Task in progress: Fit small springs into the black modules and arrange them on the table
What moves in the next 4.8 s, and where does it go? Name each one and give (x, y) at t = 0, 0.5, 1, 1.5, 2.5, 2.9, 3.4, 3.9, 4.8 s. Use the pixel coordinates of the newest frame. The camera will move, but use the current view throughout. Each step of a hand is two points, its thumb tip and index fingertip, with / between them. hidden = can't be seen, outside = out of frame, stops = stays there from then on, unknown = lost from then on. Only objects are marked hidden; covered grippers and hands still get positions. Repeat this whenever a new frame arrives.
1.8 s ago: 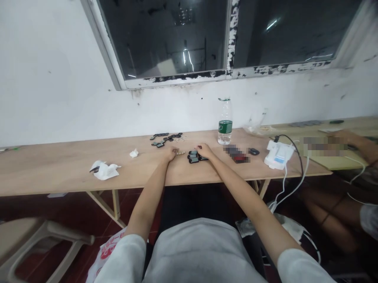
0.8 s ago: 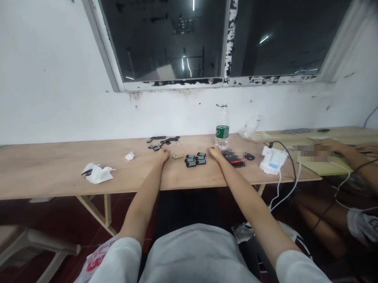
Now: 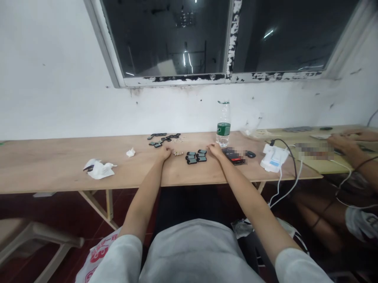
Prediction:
black module with grey face: (202, 152) (202, 152) (202, 152) (202, 152) (203, 150) (203, 148) (202, 147) (194, 147) (194, 147)
left hand: (172, 149)/(173, 151) (175, 151)/(176, 153) (175, 152)/(176, 153) (172, 151)/(173, 151) (172, 146)/(170, 147) (170, 140)/(170, 142) (169, 142)/(170, 144) (186, 145)/(187, 143) (190, 148)/(192, 147)
right hand: (208, 146)/(206, 147) (209, 146)/(206, 147) (208, 146)/(205, 148) (206, 148)/(204, 147) (202, 150)/(204, 150) (204, 147)/(204, 146) (203, 147)/(203, 146) (194, 145)/(194, 145) (193, 145)/(194, 146)

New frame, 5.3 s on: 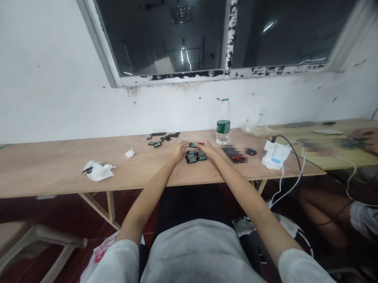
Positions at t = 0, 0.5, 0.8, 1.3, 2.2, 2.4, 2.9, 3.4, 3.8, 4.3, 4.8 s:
black module with grey face: (193, 145) (193, 145) (192, 147) (194, 145) (203, 149) stops
black module with grey face: (200, 154) (200, 154) (200, 154) (200, 154) (200, 154) (201, 154) (200, 148) (194, 146) (194, 147) (196, 147) (202, 151)
left hand: (188, 144)/(191, 144) (189, 144)/(192, 143) (191, 148)/(189, 144) (189, 147)/(188, 144) (187, 154)/(185, 152) (187, 153)/(186, 152) (187, 147)/(190, 146) (191, 147)/(195, 147) (191, 148)/(193, 147) (190, 149)/(190, 147) (182, 151)/(183, 152)

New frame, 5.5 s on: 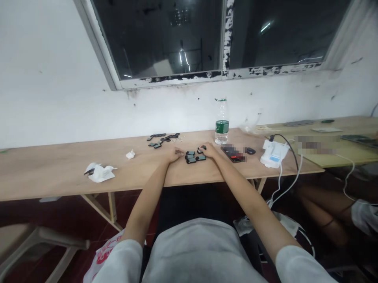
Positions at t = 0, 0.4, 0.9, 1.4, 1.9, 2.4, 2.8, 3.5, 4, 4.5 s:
black module with grey face: (201, 157) (201, 157) (201, 158) (198, 150) (192, 150) (192, 149) (192, 152) (202, 155) (200, 156) hidden
left hand: (185, 154)/(184, 154) (183, 154)/(184, 154) (184, 154)/(182, 154) (184, 149)/(185, 149) (188, 150)/(190, 148) (190, 149)/(191, 148) (192, 155)/(189, 152) (182, 151)/(182, 153) stops
right hand: (201, 149)/(199, 150) (198, 152)/(197, 153) (203, 161)/(201, 157) (197, 150)/(200, 148) (190, 148)/(193, 148) (191, 148)/(193, 148) (190, 151)/(192, 149) (203, 152)/(203, 153) (200, 151)/(202, 154) (198, 158)/(201, 158)

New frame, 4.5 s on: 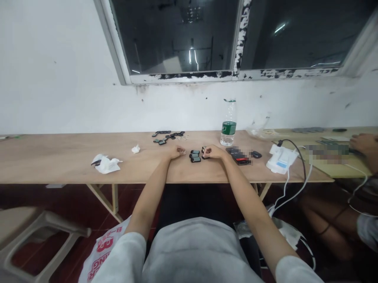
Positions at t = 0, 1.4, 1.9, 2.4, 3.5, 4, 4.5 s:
left hand: (187, 154)/(185, 152) (192, 147)/(193, 146) (193, 146)/(194, 146) (193, 147)/(194, 146) (192, 150)/(195, 151) (187, 154)/(185, 151) (187, 153)/(185, 152)
right hand: (203, 157)/(206, 157) (197, 146)/(196, 145) (198, 146)/(196, 146) (196, 147)/(196, 146) (196, 153)/(193, 155) stops

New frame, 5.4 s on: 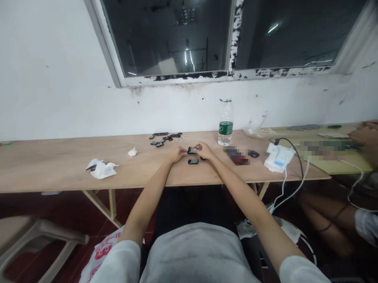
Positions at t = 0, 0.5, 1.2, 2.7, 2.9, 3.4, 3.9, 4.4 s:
black module with grey face: (193, 161) (193, 161) (193, 161) (193, 161) (192, 161) (192, 161) (196, 148) (195, 148)
left hand: (187, 154)/(187, 154) (190, 150)/(193, 148) (191, 149)/(192, 148) (185, 156)/(186, 152) (182, 157)/(181, 154) (183, 156)/(181, 155) (189, 150)/(188, 148) (192, 150)/(192, 150)
right hand: (194, 150)/(194, 148) (194, 148)/(196, 147) (193, 148)/(195, 148) (195, 164)/(193, 160) (195, 164)/(194, 160) (193, 163)/(194, 160) (196, 148)/(198, 147) (194, 149)/(196, 149)

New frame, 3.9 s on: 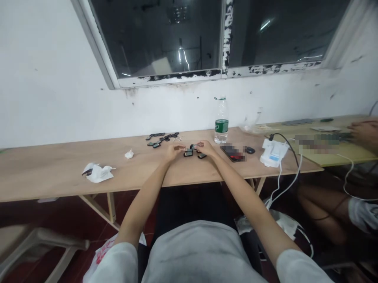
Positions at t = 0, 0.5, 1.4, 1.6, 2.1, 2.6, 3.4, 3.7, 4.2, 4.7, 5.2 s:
black module with grey face: (193, 147) (192, 147) (191, 147) (190, 146) (191, 149) (191, 149) (191, 156) stops
left hand: (186, 149)/(185, 148) (189, 149)/(189, 149) (188, 146)/(189, 148) (188, 145)/(189, 147) (190, 150)/(187, 147) (190, 152)/(189, 147) (192, 160)/(190, 156) (192, 162)/(190, 158) (189, 153)/(189, 153) (176, 148)/(175, 150) (183, 151)/(182, 152)
right hand: (192, 147)/(195, 146) (191, 148)/(193, 148) (190, 147)/(192, 147) (189, 147)/(191, 147) (190, 150)/(191, 148) (188, 151)/(190, 149) (199, 152)/(198, 147) (199, 157)/(197, 151) (197, 151)/(196, 146) (209, 146)/(206, 146) (205, 145)/(202, 145)

